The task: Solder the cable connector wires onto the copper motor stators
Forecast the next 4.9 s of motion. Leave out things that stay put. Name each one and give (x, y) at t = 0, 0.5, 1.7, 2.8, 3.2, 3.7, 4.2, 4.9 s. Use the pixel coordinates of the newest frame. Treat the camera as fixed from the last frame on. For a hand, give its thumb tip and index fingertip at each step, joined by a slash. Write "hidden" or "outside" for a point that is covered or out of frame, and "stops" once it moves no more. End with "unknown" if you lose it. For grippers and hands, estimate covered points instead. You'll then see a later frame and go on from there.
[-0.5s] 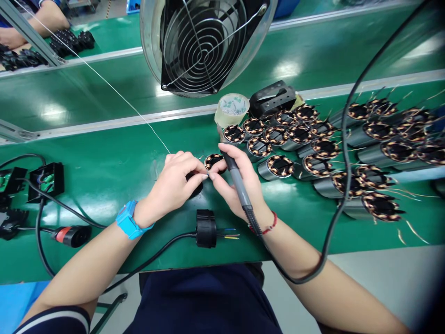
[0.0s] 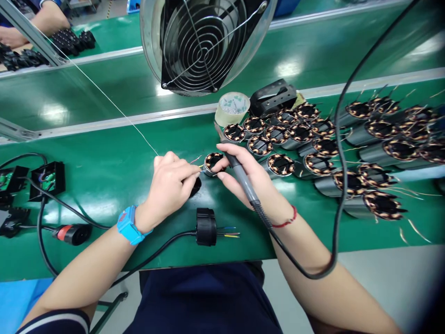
grey soldering iron: (242, 176) (229, 178) (281, 224) (286, 228) (284, 227) (281, 223) (242, 175) (234, 167)
thin silver solder wire: (111, 101) (113, 109) (118, 112) (120, 111) (120, 111) (122, 114) (115, 109) (97, 102)
black round cable connector: (193, 186) (192, 183) (192, 181) (192, 181) (192, 181) (192, 181) (191, 181) (184, 177)
left hand: (199, 173)/(202, 176) (196, 168)/(200, 173) (196, 168)/(199, 174) (197, 169)/(199, 175) (197, 168)/(199, 175) (198, 168)/(201, 173) (198, 168)/(201, 173) (175, 154)/(171, 133)
right hand: (218, 175)/(216, 149) (211, 171)/(207, 148) (239, 200)/(237, 185) (242, 200)/(240, 185) (238, 200)/(236, 187) (241, 197)/(242, 180) (218, 170)/(210, 148) (218, 168)/(214, 144)

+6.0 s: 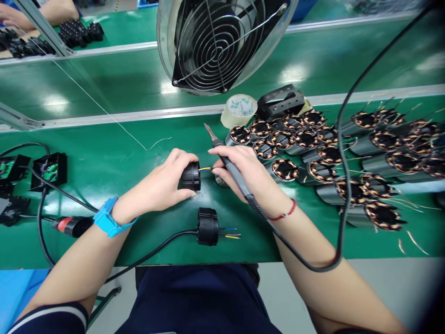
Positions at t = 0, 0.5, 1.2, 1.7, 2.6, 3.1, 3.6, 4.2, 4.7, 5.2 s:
grey soldering iron: (236, 176) (243, 172) (250, 175) (242, 181) (248, 180) (248, 181) (239, 183) (268, 160) (237, 150) (254, 177)
thin silver solder wire: (104, 110) (104, 110) (104, 110) (104, 110) (104, 110) (104, 110) (104, 110) (84, 95) (61, 118) (92, 132)
copper-wound motor stator: (220, 173) (224, 177) (223, 182) (220, 182) (221, 182) (223, 180) (216, 181) (182, 135) stops
black round cable connector: (190, 176) (196, 187) (195, 193) (194, 188) (197, 195) (201, 198) (203, 201) (166, 151) stops
copper-wound motor stator: (238, 136) (238, 136) (238, 136) (238, 136) (238, 136) (238, 136) (238, 136) (238, 136) (231, 143) (218, 168)
left hand: (193, 193)/(199, 164) (205, 164)/(202, 177) (210, 172)/(207, 172) (205, 176)/(205, 180) (213, 180)/(205, 186) (220, 181)/(214, 185) (219, 184)/(211, 191) (148, 139)/(147, 130) (154, 140)/(154, 147) (223, 266)/(221, 225)
right hand: (214, 168)/(207, 154) (221, 168)/(219, 151) (230, 174)/(225, 151) (225, 179)/(216, 162) (234, 178)/(223, 158) (230, 184)/(222, 157) (221, 175)/(213, 160) (250, 153)/(249, 133) (225, 151)/(229, 137) (233, 165)/(236, 150)

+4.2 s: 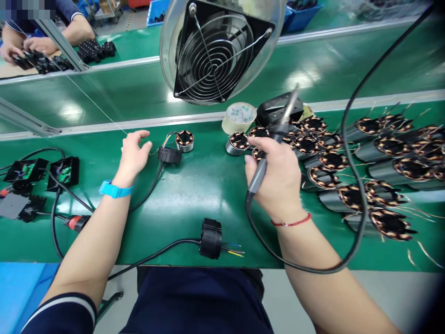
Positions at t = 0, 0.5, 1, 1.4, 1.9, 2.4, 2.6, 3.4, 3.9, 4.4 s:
grey soldering iron: (263, 165) (235, 156) (248, 182) (243, 185) (235, 191) (230, 189) (230, 189) (232, 199) (240, 186) (250, 181)
thin silver solder wire: (97, 107) (77, 127) (103, 139) (108, 127) (114, 130) (108, 145) (124, 118) (116, 123) (127, 90) (125, 110)
copper-wound motor stator: (237, 144) (230, 149) (216, 173) (215, 171) (214, 170) (214, 170) (214, 170) (214, 170) (220, 169) (220, 171)
black round cable connector: (211, 238) (211, 238) (211, 237) (189, 201) (190, 201) (192, 201) (192, 203) (192, 205) (199, 194) (193, 188)
left hand: (152, 144)/(152, 136) (157, 146)/(157, 152) (220, 268)/(220, 228) (197, 216)/(202, 195) (195, 199)/(200, 179) (192, 179)/(197, 181) (194, 183)/(203, 166) (203, 191)/(200, 199) (211, 176)/(206, 184) (202, 170)/(199, 178)
right hand: (247, 159)/(245, 139) (224, 156)/(227, 143) (230, 169)/(232, 156) (222, 186)/(227, 161) (210, 194)/(213, 174) (205, 191)/(212, 169) (205, 191)/(212, 168) (207, 190)/(214, 176) (212, 183)/(227, 160) (226, 175)/(236, 154)

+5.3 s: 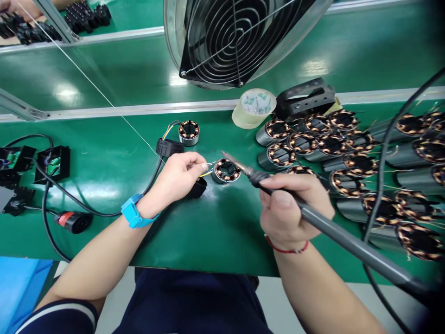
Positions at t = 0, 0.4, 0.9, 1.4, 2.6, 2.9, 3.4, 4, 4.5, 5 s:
grey soldering iron: (320, 223) (314, 218) hidden hidden hidden (276, 198) (247, 186) (240, 196) (251, 191) (258, 190)
thin silver solder wire: (111, 105) (116, 109) (119, 113) (121, 113) (122, 114) (121, 112) (112, 107) (107, 104) (115, 94) (113, 101)
black round cable connector: (197, 187) (197, 187) (198, 188) (198, 187) (198, 188) (198, 188) (197, 189) (196, 188) (199, 194) (203, 196)
left hand: (206, 166)/(204, 173) (207, 166)/(205, 173) (208, 165)/(206, 172) (207, 165)/(207, 172) (208, 165)/(207, 172) (208, 164)/(207, 171) (208, 164)/(207, 171) (201, 164)/(208, 169) (209, 179)/(208, 183) (210, 178)/(214, 180)
right hand: (270, 191)/(257, 182) (269, 191)/(249, 187) unknown

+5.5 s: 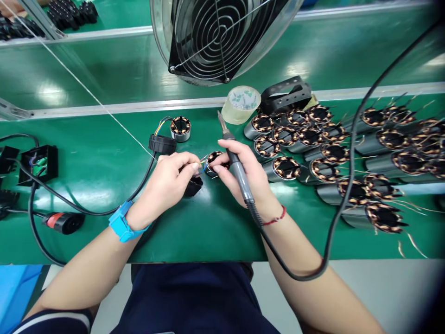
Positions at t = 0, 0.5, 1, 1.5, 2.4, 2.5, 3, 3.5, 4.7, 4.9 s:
grey soldering iron: (238, 173) (238, 175) (239, 174) (253, 179) (278, 225) (279, 226) (279, 226) (279, 225) (240, 182) (234, 184)
thin silver solder wire: (104, 108) (107, 107) (109, 102) (109, 101) (117, 107) (118, 107) (119, 108) (120, 109) (112, 101) (111, 100)
right hand: (214, 168)/(217, 143) (208, 170)/(216, 141) (216, 171)/(217, 143) (226, 165)/(229, 138) (237, 202)/(245, 191) (237, 203)/(246, 191) (238, 201)/(245, 191) (241, 202)/(248, 190) (214, 173)/(219, 144) (211, 174)/(212, 148)

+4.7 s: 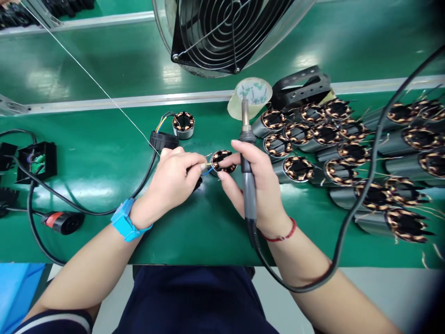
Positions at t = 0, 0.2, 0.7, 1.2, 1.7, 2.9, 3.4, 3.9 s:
grey soldering iron: (248, 186) (241, 188) (243, 184) (251, 182) (247, 183) (297, 242) (299, 243) (287, 234)
thin silver solder wire: (106, 95) (105, 94) (105, 100) (104, 100) (107, 94) (112, 104) (114, 110) (115, 109)
left hand: (202, 164)/(207, 172) (202, 165)/(207, 171) (205, 170)/(211, 172) (211, 180)/(205, 180) (205, 169)/(207, 173) (201, 168)/(206, 174) stops
right hand: (219, 174)/(226, 143) (216, 176)/(218, 147) (216, 179)/(218, 153) (219, 177)/(226, 150) (223, 175)/(220, 149) (250, 212)/(253, 199) (250, 212)/(254, 200) (246, 204)/(255, 189)

